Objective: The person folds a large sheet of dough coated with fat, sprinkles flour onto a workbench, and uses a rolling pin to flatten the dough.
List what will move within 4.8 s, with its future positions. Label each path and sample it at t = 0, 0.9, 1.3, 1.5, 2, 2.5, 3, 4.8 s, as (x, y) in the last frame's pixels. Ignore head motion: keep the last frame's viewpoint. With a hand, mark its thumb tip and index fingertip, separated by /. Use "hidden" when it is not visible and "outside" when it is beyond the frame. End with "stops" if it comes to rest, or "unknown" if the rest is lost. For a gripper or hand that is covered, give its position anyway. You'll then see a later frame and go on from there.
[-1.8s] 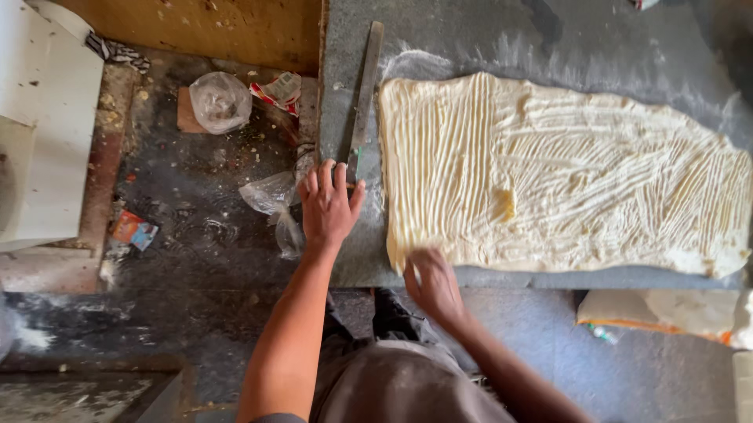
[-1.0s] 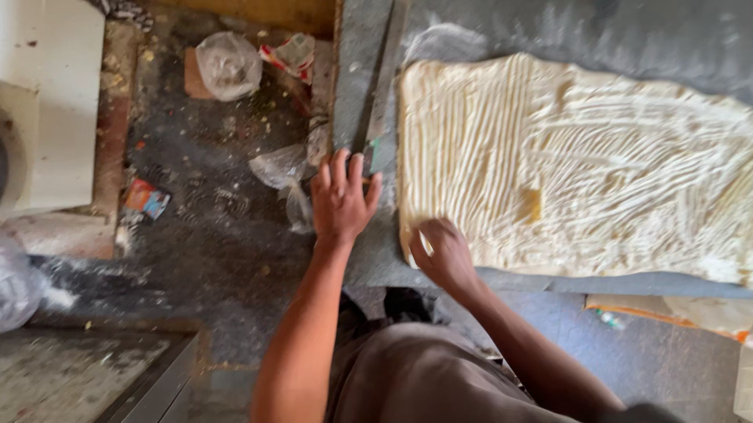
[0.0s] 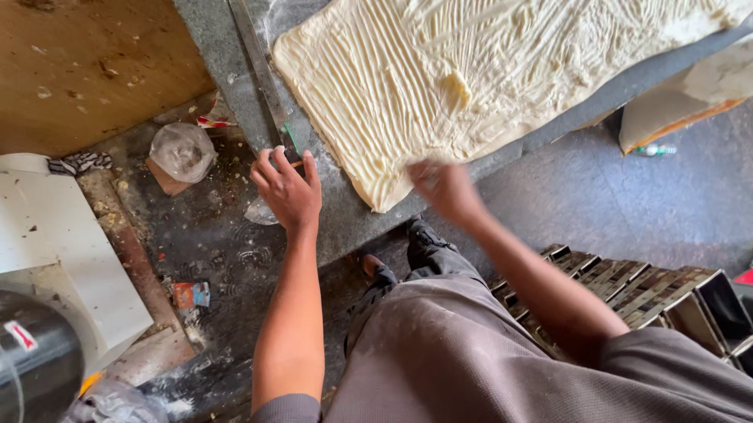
right hand: (419, 177)/(415, 179) (374, 220)/(381, 226) (361, 252)/(358, 248) (423, 186)/(418, 190) (373, 217)/(354, 204) (374, 233)/(370, 229) (395, 219)/(388, 206) (431, 176)/(430, 181)

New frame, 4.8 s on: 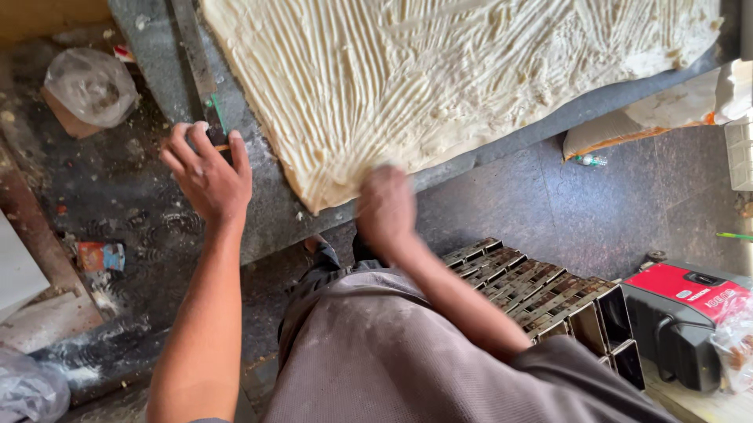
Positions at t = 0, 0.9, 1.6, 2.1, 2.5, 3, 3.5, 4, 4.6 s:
left hand: (232, 131)/(203, 129) (219, 133)/(183, 126) (224, 126)/(190, 117) (217, 119)/(183, 109) (219, 119)/(187, 109) (226, 120)/(192, 112) (238, 121)/(206, 108) (235, 120)/(204, 107) (242, 112)/(209, 103)
right hand: (376, 183)/(374, 187) (517, 26)/(510, 30) outside outside (328, 103)/(326, 100) outside outside (322, 138)/(316, 132) outside

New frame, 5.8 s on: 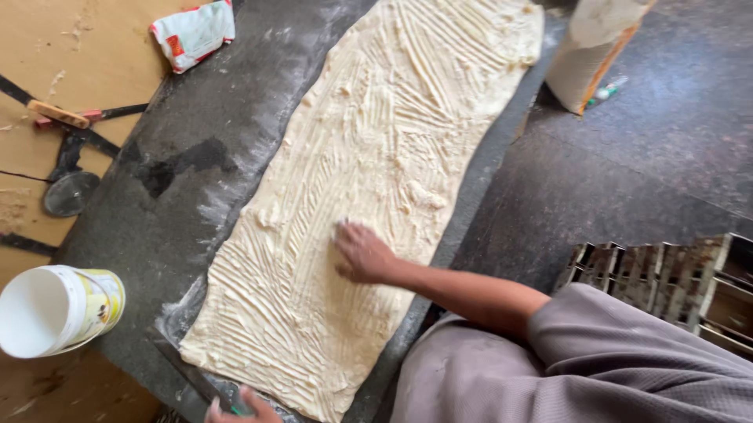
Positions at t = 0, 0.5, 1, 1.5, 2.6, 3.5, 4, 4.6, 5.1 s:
large fat-coated dough sheet: (359, 194) (359, 194) (359, 194) (359, 194) (359, 194) (396, 212) (389, 234) (377, 155) (379, 139)
left hand: (244, 383)/(217, 393) (323, 300)/(299, 296) (365, 203)/(343, 198) (385, 186)/(363, 184) (365, 299)/(352, 310) (369, 392)/(366, 406) (342, 407)/(335, 409) (390, 313)/(355, 304) (217, 244)/(186, 240)
right hand: (338, 269)/(334, 237) (452, 182)/(443, 170) (522, 67)/(525, 69) (473, 50)/(473, 50) outside (330, 278)/(310, 265) (221, 348)/(204, 360) (301, 194)/(290, 174) (354, 301)/(343, 271)

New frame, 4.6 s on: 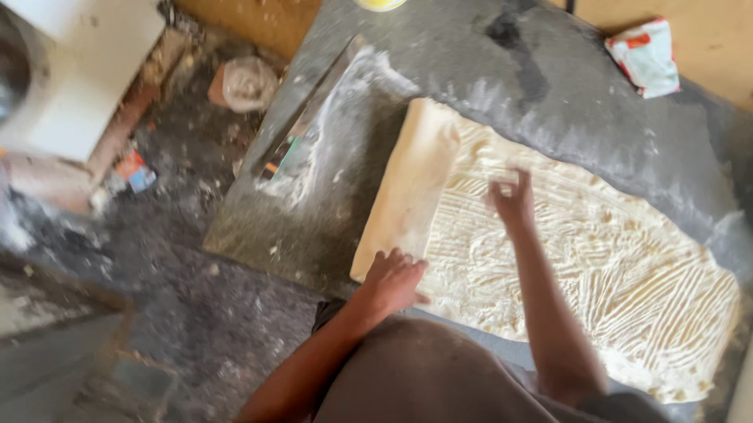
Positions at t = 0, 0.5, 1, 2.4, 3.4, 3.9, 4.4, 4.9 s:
large fat-coated dough sheet: (547, 247) (551, 245) (557, 259) (552, 250) (554, 252) (550, 257) (544, 253) (544, 250)
left hand: (426, 300)/(422, 264) (438, 125)/(435, 98) (449, 135)/(451, 117) (441, 111)/(434, 103) (387, 223)/(384, 181) (384, 222)/(384, 179) (375, 248)/(388, 189) (380, 274)/(391, 219)
right hand: (492, 185)/(507, 171) (418, 262)/(438, 243) (419, 268)/(422, 263) (481, 138)/(478, 136) (435, 210)/(460, 213) (437, 223)/(443, 224) (430, 262)/(435, 259) (430, 282)/(444, 275)

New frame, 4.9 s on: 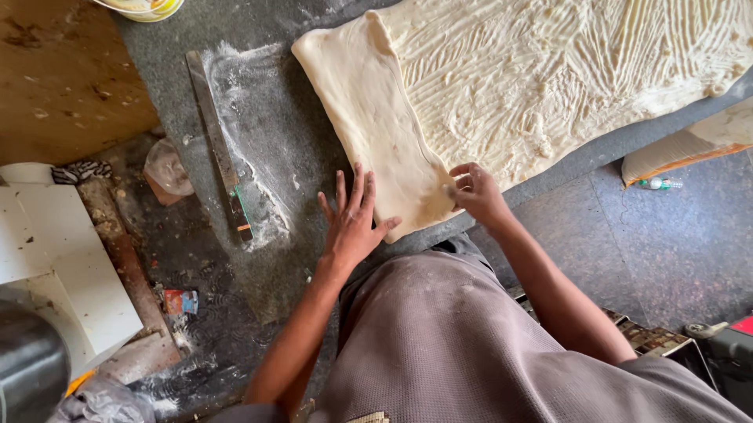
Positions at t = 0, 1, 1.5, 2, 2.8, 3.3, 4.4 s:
large fat-coated dough sheet: (518, 76) (488, 55) (488, 55) (488, 55) (488, 55) (488, 55) (494, 66)
left hand: (401, 221)/(370, 171) (311, 181)/(272, 172) (317, 125)/(278, 110) (342, 153)/(306, 132) (356, 169)/(321, 147) (359, 167)/(327, 147) (345, 95)/(315, 83)
right hand: (445, 190)/(451, 173) (394, 33)/(379, 13) (404, 115)/(397, 100) (368, 151)/(347, 123) (443, 159)/(437, 149) (393, 95)/(399, 106) (384, 233)/(378, 191)

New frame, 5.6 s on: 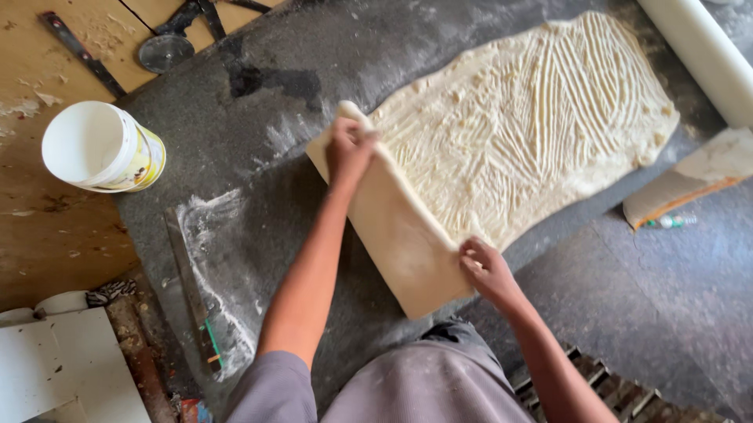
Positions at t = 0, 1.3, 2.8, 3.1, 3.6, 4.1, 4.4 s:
large fat-coated dough sheet: (494, 159) (481, 150) stops
left hand: (370, 134)/(355, 130) (352, 154)/(337, 143) (301, 281)/(286, 277) (299, 278)/(284, 273) (300, 278)/(285, 274) (307, 272)/(291, 267) (305, 272)/(291, 268)
right hand: (452, 261)/(452, 260) (368, 126)/(364, 95) (381, 257)/(373, 222) (397, 220)/(399, 195) (373, 246)/(364, 217) (367, 138)/(347, 144) (353, 148)/(349, 157)

